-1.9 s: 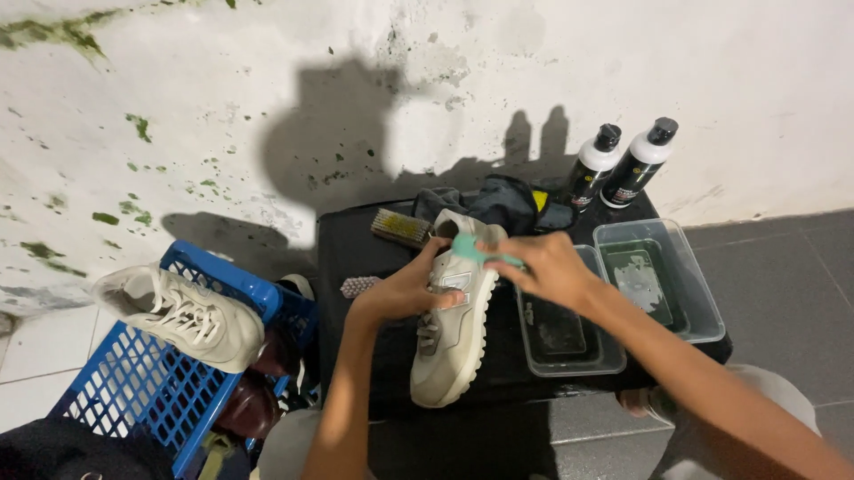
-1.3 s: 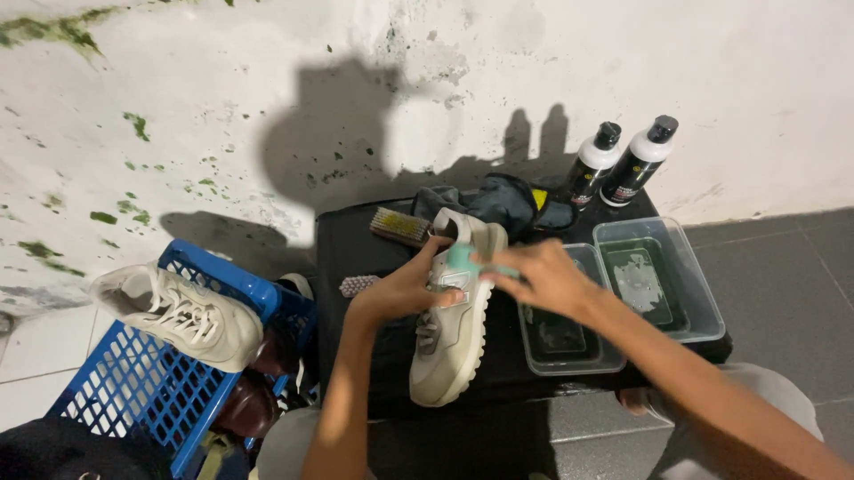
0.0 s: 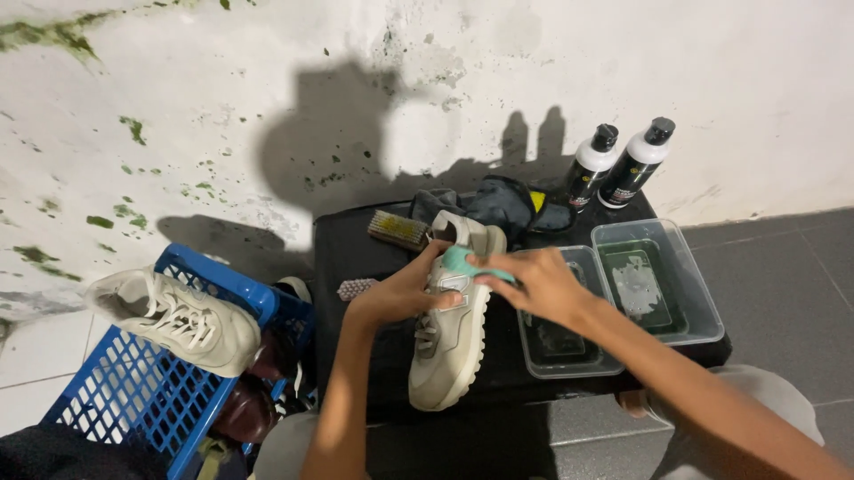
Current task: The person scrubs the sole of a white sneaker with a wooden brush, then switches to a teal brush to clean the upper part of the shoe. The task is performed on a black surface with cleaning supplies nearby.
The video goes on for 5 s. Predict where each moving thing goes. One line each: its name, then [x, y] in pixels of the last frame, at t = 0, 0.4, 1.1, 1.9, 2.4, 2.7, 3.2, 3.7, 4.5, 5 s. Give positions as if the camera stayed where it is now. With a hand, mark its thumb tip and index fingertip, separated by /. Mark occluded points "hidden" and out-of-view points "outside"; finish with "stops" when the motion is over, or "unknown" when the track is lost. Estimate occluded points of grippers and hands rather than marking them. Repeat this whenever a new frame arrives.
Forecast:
teal brush: [471, 267] [477, 247] [482, 237] [479, 252] [474, 258] [477, 261] [483, 255] [482, 257] [485, 256] [477, 265]
right hand: [481, 278]/[477, 274] [486, 260]/[490, 253] [489, 249]/[493, 242] [486, 268]/[493, 264] [484, 270]/[484, 264] [487, 273]/[484, 266] [491, 272]/[495, 261] [490, 270]/[490, 259] [491, 273]/[494, 256] [484, 278]/[488, 268]

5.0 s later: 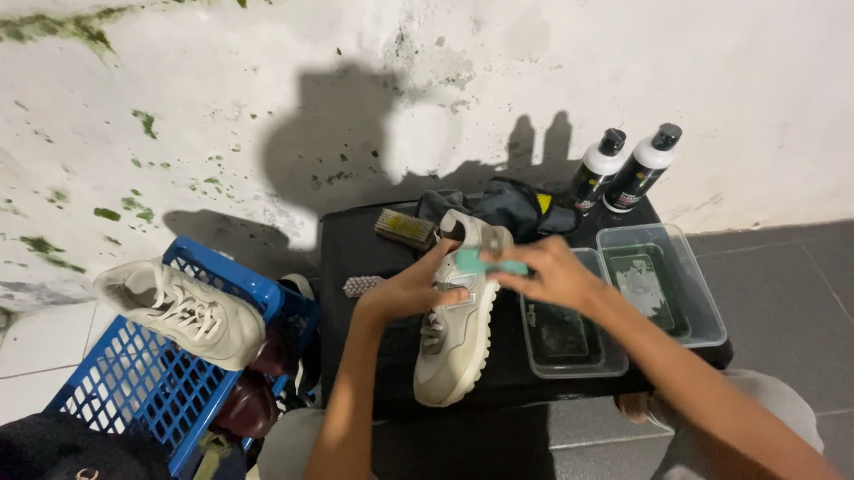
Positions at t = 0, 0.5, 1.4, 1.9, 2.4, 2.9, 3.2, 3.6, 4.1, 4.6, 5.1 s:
teal brush: [484, 264] [485, 261] [501, 291] [490, 337] [491, 313] [490, 312] [488, 309] [487, 312] [484, 314] [481, 330] [477, 337]
left hand: [474, 295]/[461, 241] [473, 293]/[460, 242] [476, 295]/[465, 244] [473, 279]/[470, 245] [469, 273]/[462, 238] [470, 272]/[466, 253] [468, 273]/[463, 252] [467, 275]/[463, 257] [467, 278]/[465, 259] [471, 277]/[461, 251] [470, 277]/[463, 252]
right hand: [491, 277]/[495, 267] [492, 274]/[488, 259] [512, 310]/[494, 282] [499, 348]/[476, 331] [503, 326]/[485, 311] [498, 329]/[484, 300] [499, 324]/[490, 301] [492, 329]/[499, 317] [492, 330]/[494, 316] [490, 340]/[491, 333] [487, 344]/[488, 336]

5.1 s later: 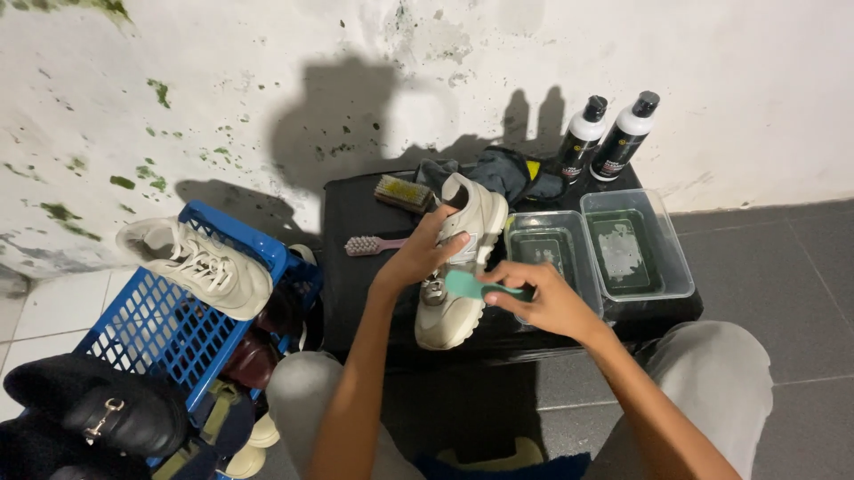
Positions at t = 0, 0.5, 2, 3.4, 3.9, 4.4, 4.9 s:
teal brush: [476, 287] [484, 269] [479, 273] [495, 245] [503, 235] [495, 246] [504, 238]
left hand: [471, 236]/[465, 215] [467, 231]/[468, 219] [452, 239]/[466, 220] [453, 237]/[467, 223] [458, 227]/[466, 228] [461, 230]/[462, 232] [456, 223]/[458, 204]
right hand: [485, 292]/[487, 285] [492, 279]/[493, 272] [486, 284]/[483, 275] [498, 260]/[500, 250] [507, 249]/[507, 237] [499, 260]/[501, 251] [514, 252]/[508, 229]

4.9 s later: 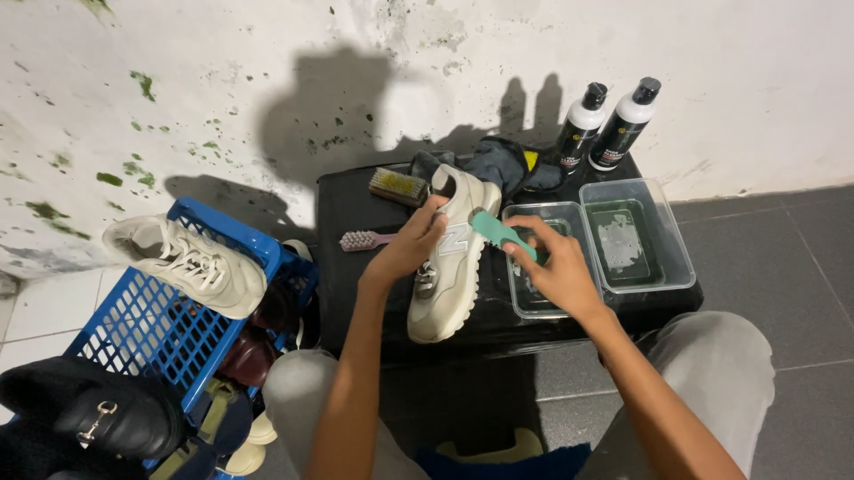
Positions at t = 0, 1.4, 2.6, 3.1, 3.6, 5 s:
teal brush: [499, 233] [482, 251] [492, 238] [477, 260] [481, 257] [483, 257]
right hand: [509, 248]/[502, 224] [490, 263]/[480, 238] [498, 252]/[491, 225] [488, 269]/[471, 243] [493, 268]/[477, 243] [495, 268]/[480, 244]

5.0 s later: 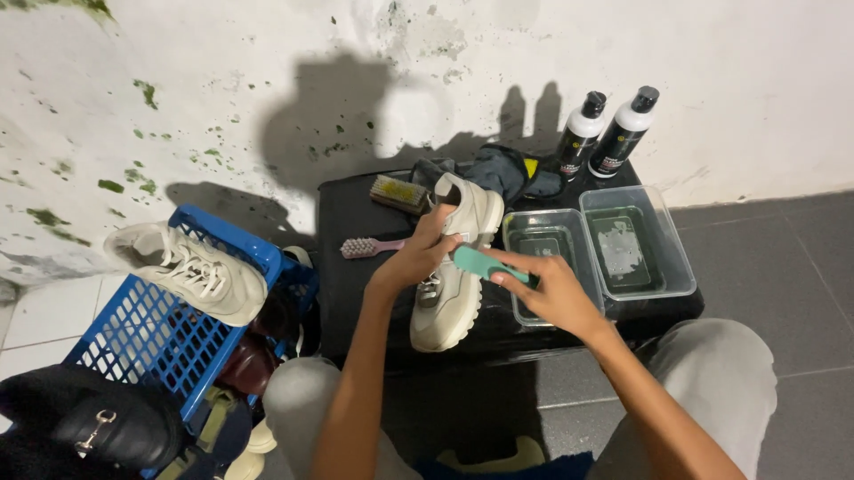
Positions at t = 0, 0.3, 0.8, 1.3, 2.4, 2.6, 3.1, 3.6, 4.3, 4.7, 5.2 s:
teal brush: [486, 264] [483, 269] [479, 281] [477, 286] [487, 261] [484, 259] [483, 259] [475, 273] [483, 254] [477, 267] [485, 252]
left hand: [460, 237]/[462, 205] [462, 237]/[460, 202] [467, 239]/[463, 205] [466, 241]/[464, 206] [456, 238]/[464, 216] [458, 233]/[468, 228] stops
right hand: [497, 274]/[482, 251] [496, 278]/[482, 252] [493, 292]/[473, 267] [488, 297]/[469, 269] [495, 270]/[484, 243] [493, 271]/[481, 243] [493, 272]/[485, 247] [484, 283]/[472, 256] [493, 268]/[487, 241] [485, 279]/[473, 254] [492, 266]/[485, 238]

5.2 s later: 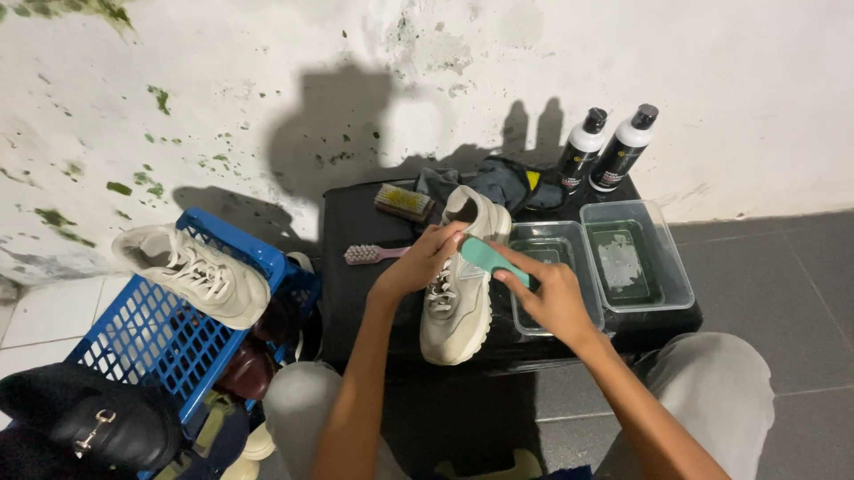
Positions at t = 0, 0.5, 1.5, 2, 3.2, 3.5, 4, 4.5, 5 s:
teal brush: [491, 260] [481, 272] [490, 257] [481, 275] [500, 248] [503, 243] [496, 247] [496, 245] [502, 236]
right hand: [498, 275]/[491, 247] [490, 284]/[480, 260] [497, 275]/[489, 247] [488, 289]/[477, 262] [506, 264]/[501, 238] [509, 256]/[504, 229] [504, 261]/[500, 234] [501, 260]/[499, 233] [508, 254]/[504, 225]

